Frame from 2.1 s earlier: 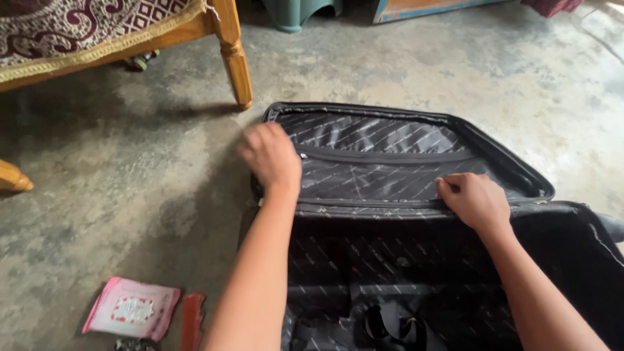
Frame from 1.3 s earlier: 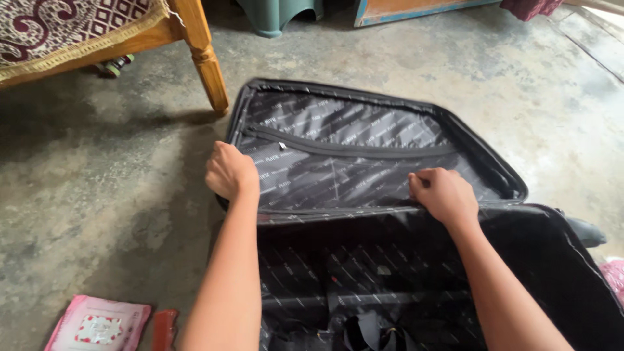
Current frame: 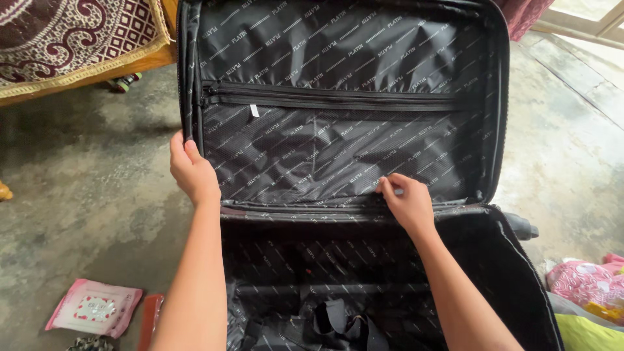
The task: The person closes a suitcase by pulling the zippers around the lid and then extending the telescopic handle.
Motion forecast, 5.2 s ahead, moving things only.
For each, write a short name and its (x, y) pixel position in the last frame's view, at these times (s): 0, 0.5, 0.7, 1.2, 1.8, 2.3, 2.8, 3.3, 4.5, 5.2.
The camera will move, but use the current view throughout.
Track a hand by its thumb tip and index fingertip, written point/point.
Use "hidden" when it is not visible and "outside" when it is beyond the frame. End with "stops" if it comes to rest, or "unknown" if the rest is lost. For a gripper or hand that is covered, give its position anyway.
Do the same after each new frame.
brown suitcase: (351, 205) (348, 203) (353, 203) (350, 208) (357, 209) (345, 210) (358, 211) (358, 205) (339, 212) (347, 239)
left hand: (189, 143)/(187, 132) (187, 149)/(183, 136) (186, 149)/(183, 137) (184, 153)/(183, 140) (181, 152)/(178, 139) (182, 156)/(174, 141) (176, 155)/(169, 134) (160, 146)/(158, 115) (60, 20)/outside (33, 69)/(27, 8)
right hand: (382, 178)/(380, 187) (498, 120)/(550, 90) (498, 100)/(532, 70) (488, 100)/(526, 63) (516, 110)/(531, 95) (366, 128)/(371, 97) (155, 106)/(172, 94) (158, 113)/(165, 99) outside/(106, 11) (90, 13)/(97, 44)

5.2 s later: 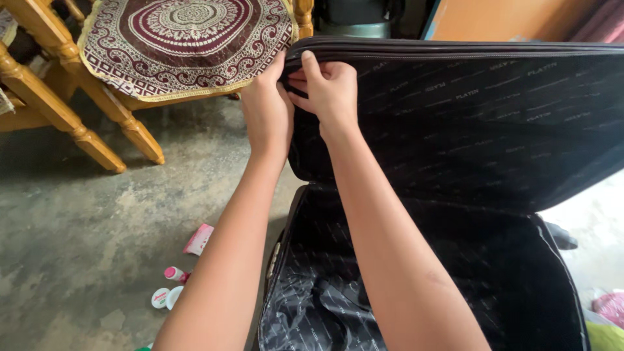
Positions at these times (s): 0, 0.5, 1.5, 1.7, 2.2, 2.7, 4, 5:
brown suitcase: (429, 200) (438, 222) (441, 325) outside outside outside (421, 303) (435, 252)
left hand: (273, 79)/(280, 49) (324, 75)/(342, 56) (335, 207)/(342, 170) (327, 254)/(334, 216) (309, 311)/(318, 276) (311, 348)/(318, 313) outside/(328, 348) (339, 277)/(346, 259)
right hand: (305, 52)/(296, 67) (300, 102)/(296, 109) (350, 223)/(362, 174) (353, 279)/(359, 220) (337, 336)/(340, 281) outside/(332, 315) outside/(337, 349) (351, 287)/(350, 266)

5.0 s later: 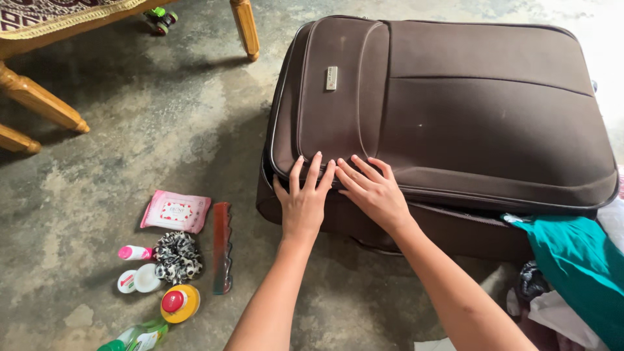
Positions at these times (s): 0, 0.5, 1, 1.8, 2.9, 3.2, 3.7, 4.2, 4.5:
brown suitcase: (434, 127) (445, 131) (446, 131) (425, 135) (432, 127) (413, 120) (419, 130) stops
teal garment with white flower trim: (583, 273) (583, 273) (583, 273) outside (467, 287) hidden hidden hidden hidden
left hand: (328, 185)/(331, 161) (329, 194)/(336, 170) (315, 203)/(333, 175) (298, 168)/(265, 162) (292, 161)/(279, 164) (291, 160)/(279, 163) (287, 135)/(286, 142) (306, 47)/(316, 32) (314, 53)/(319, 55)
right hand: (342, 192)/(338, 166) (345, 199)/(344, 176) (380, 217)/(372, 203) (602, 278)/(583, 239) (346, 86)/(340, 78) (296, 65)/(295, 57) (303, 59)/(305, 58) (314, 34)/(313, 32) (316, 39)/(319, 32)

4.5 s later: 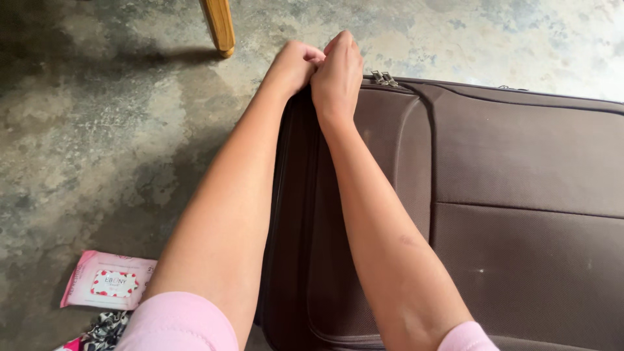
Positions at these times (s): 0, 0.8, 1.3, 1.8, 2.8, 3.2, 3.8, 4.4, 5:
brown suitcase: (453, 219) (450, 210) (449, 204) (449, 203) (422, 210) (421, 205) (418, 232) (430, 241) (433, 245)
left hand: (315, 68)/(322, 71) (304, 66)/(309, 64) (297, 63)/(300, 66) (299, 56)/(305, 62) (272, 103)/(277, 107) (268, 106)/(272, 110) (261, 146)/(267, 149) (264, 162)/(269, 164) (259, 170)/(262, 170)
right hand: (326, 59)/(333, 52) (326, 69)/(322, 60) (317, 76)/(318, 66) (331, 70)/(325, 55) (289, 95)/(292, 90) unknown

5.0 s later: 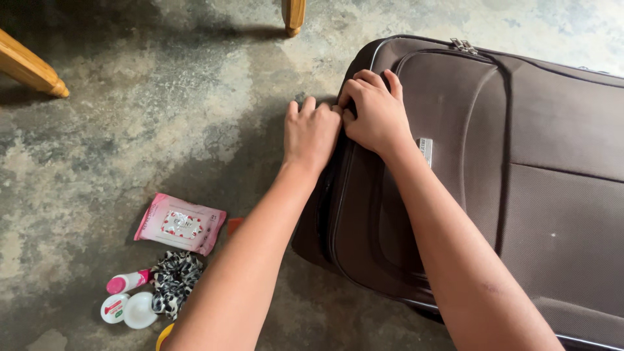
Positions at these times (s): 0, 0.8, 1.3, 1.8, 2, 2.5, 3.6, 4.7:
brown suitcase: (492, 190) (491, 188) (490, 191) (498, 197) (496, 207) (495, 218) (493, 229) (494, 253)
left hand: (329, 119)/(331, 121) (318, 118)/(327, 120) (305, 152)/(318, 152) (300, 169)/(314, 166) (301, 180)/(314, 176) (298, 196)/(312, 189) (300, 231)/(309, 227) (293, 284)/(305, 271)
right hand: (348, 113)/(346, 104) (363, 99)/(348, 95) (348, 122)/(340, 124) (347, 148)/(336, 142) (346, 162)/(334, 154) (345, 224)/(340, 188) (370, 264)/(340, 224) (354, 274)/(337, 240)

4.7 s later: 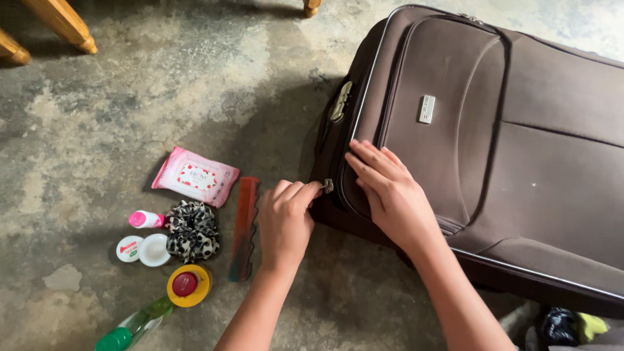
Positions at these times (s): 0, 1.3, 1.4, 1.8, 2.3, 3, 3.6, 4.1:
brown suitcase: (487, 156) (491, 170) (488, 170) (484, 176) (489, 178) (494, 176) (512, 188) (546, 187)
left hand: (304, 200)/(316, 187) (301, 168)/(310, 167) (308, 181)/(317, 178) (319, 206)/(326, 203) (326, 210)/(332, 208) (355, 228)/(365, 226) (412, 252)/(408, 254) (415, 263)/(416, 256)
right hand: (361, 185)/(348, 153) (349, 180)/(348, 156) (348, 183)/(348, 157) (377, 218)/(372, 190) (396, 222)/(397, 197) (399, 222)/(401, 198) (464, 265)/(473, 252) (424, 252)/(421, 242)

